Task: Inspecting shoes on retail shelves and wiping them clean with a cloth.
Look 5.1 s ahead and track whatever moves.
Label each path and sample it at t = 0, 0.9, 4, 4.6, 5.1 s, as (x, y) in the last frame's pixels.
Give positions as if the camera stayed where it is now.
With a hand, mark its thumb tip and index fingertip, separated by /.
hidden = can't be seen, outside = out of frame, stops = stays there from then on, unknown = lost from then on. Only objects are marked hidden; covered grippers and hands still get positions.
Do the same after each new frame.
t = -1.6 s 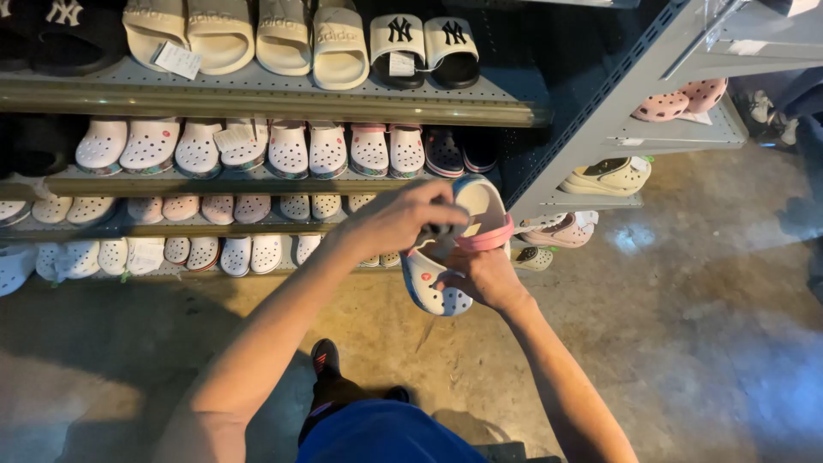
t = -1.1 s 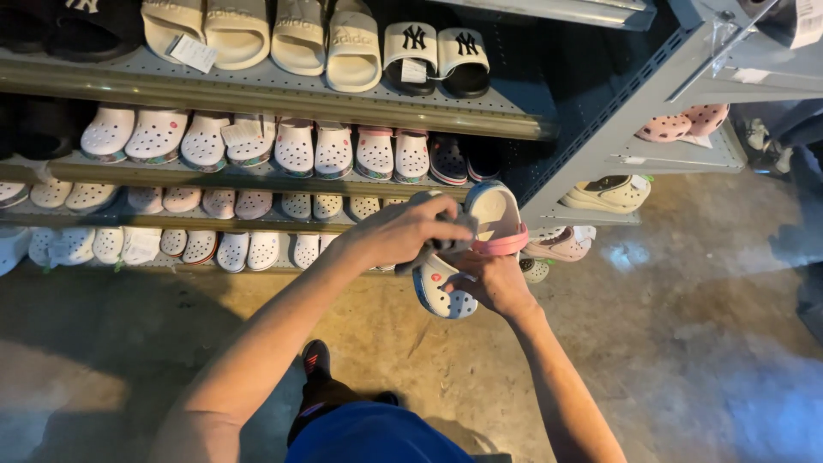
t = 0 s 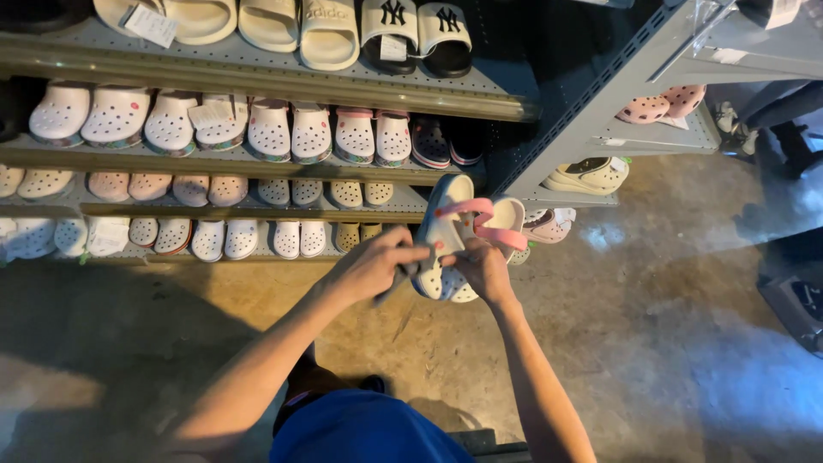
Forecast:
pair of white clogs with pink straps: (468, 242) (449, 253) hidden hidden hidden
dark grey cloth: (396, 277) (395, 305) hidden (408, 283) (411, 261)
left hand: (399, 262)/(427, 254) (418, 273)/(421, 262) unknown
right hand: (445, 263)/(460, 252) (456, 251)/(462, 233) unknown

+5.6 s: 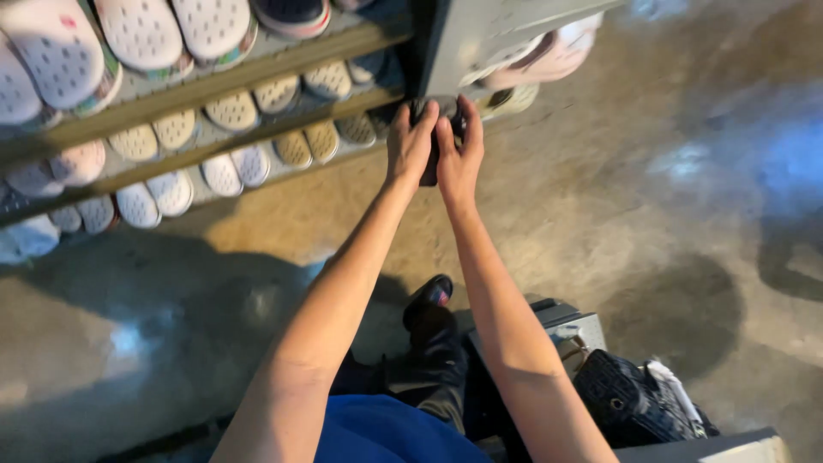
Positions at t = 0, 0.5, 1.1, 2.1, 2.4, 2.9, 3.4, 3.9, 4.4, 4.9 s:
dark grey cloth: (437, 135) (531, 139) (744, 57) outside outside outside outside outside outside outside
left hand: (429, 105)/(424, 104) (536, 114)/(521, 122) (781, 25)/(755, 27) outside outside outside outside unknown
right hand: (441, 122)/(460, 97) (546, 126)/(565, 108) (778, 42)/(797, 25) outside outside outside outside outside outside outside

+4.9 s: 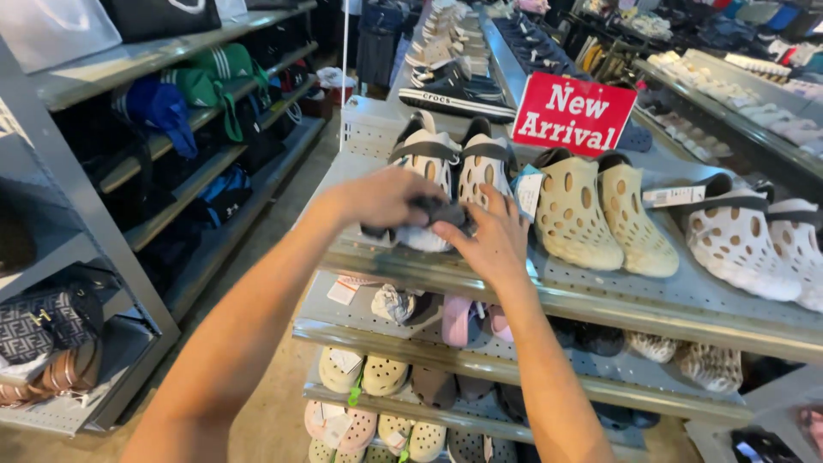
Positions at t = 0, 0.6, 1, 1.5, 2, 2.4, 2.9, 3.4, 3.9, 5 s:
dark grey cloth: (431, 213) (432, 179) (433, 205) (425, 221) (406, 170) (396, 179) (396, 189) (420, 192) (386, 167) (403, 204)
left hand: (423, 213)/(445, 193) (429, 184)/(451, 168) (424, 195)/(451, 187) (412, 219)/(441, 220) (398, 193)/(415, 172) (388, 180)/(395, 151) (390, 191)/(398, 169) (408, 201)/(427, 182) (387, 181)/(404, 161) (378, 202)/(401, 183)
right hand: (437, 231)/(462, 207) (436, 258)/(459, 219) (428, 256)/(457, 220) (430, 257)/(461, 211) (424, 245)/(454, 214) (388, 226)/(427, 177) (397, 228)/(443, 183) (414, 230)/(454, 182) (403, 229)/(439, 179) (438, 230)/(479, 201)

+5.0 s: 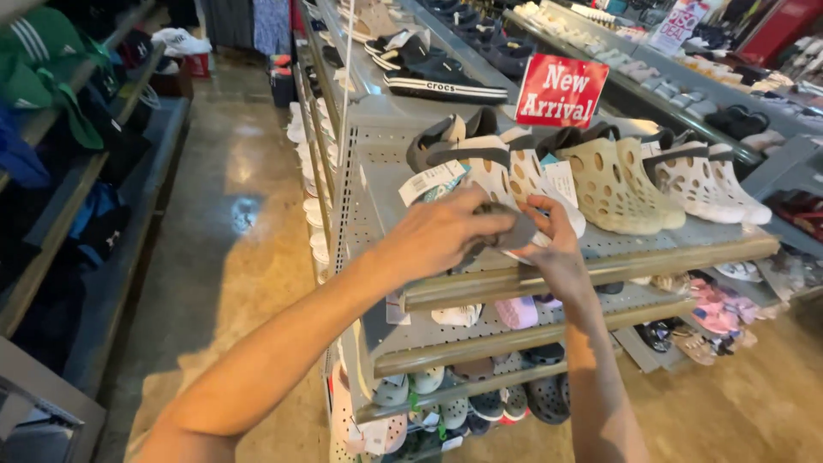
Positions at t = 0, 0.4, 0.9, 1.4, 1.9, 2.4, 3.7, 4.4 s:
dark grey cloth: (504, 229) (516, 224) (528, 177) (541, 171) (562, 216) (553, 195) (475, 183) (447, 196)
pair of white clogs with black heels: (495, 180) (507, 190) (517, 201) (512, 199) (498, 188) (500, 192) (495, 207) (489, 210)
left hand: (465, 230)/(498, 207) (493, 234)/(521, 212) (515, 198)/(536, 178) (533, 189)/(548, 170) (562, 218)/(581, 211) (549, 207)/(565, 201) (454, 192)/(465, 162) (411, 209)/(431, 176)
right hand: (508, 241)/(531, 200) (500, 255)/(553, 221) (501, 269)/(559, 247) (557, 245)/(594, 221) (537, 231)/(601, 196) (536, 230)/(609, 190) (481, 206)/(465, 160) (476, 208)/(498, 155)

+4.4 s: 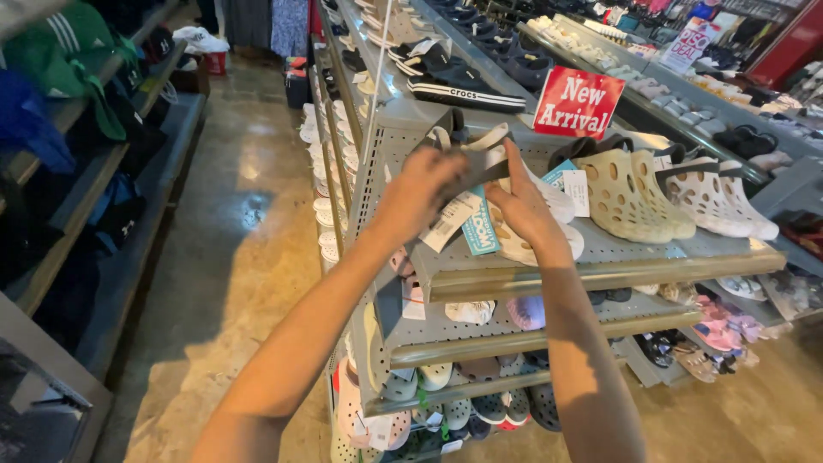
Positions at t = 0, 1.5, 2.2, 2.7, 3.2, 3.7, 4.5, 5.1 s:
dark grey cloth: (460, 174) (494, 137) (459, 176) (513, 161) (461, 100) (458, 122) (423, 104) (409, 125)
pair of white clogs with black heels: (499, 193) (520, 190) (510, 188) (510, 192) (488, 187) (485, 193) (491, 176) (500, 179)
left hand: (425, 186)/(447, 153) (476, 155)/(499, 123) (426, 184)/(447, 159) (504, 177)/(513, 146) (464, 86)/(449, 80) (464, 118)/(444, 119) (419, 95)/(423, 98) (397, 108)/(389, 82)
right hand: (487, 190)/(511, 140) (483, 202)/(504, 170) (485, 201)/(512, 158) (491, 202)/(507, 177) (488, 216)/(528, 157) (474, 237)/(510, 161) (419, 153)/(445, 121) (442, 162)/(448, 135)

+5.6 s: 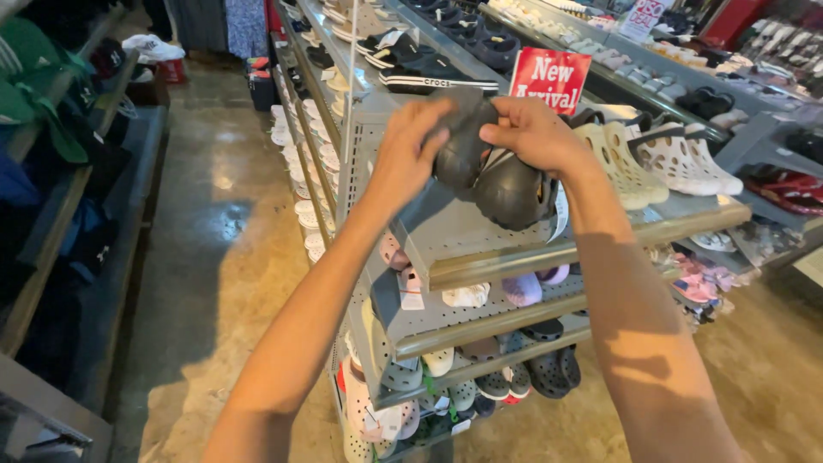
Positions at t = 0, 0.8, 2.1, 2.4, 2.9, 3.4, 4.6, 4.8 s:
dark grey cloth: (457, 116) (521, 265) (504, 233) (539, 226) (422, 241) (508, 261) (436, 160) (469, 174)
pair of white clogs with black heels: (502, 165) (517, 208) (528, 216) (536, 214) (501, 222) (511, 216) (516, 216) (517, 205)
left hand: (438, 137)/(437, 100) (506, 292)/(543, 277) (489, 262)/(504, 249) (531, 266)/(548, 252) (415, 247)/(414, 231) (477, 276)/(509, 253) (442, 185)/(445, 155) (465, 187)/(467, 156)
right hand: (487, 138)/(478, 131) (509, 184)/(506, 198) (537, 157)/(507, 209) (532, 154)/(489, 186) (463, 234)/(483, 206) (542, 220)/(561, 239) (530, 247)/(555, 257) (530, 248)/(554, 255)

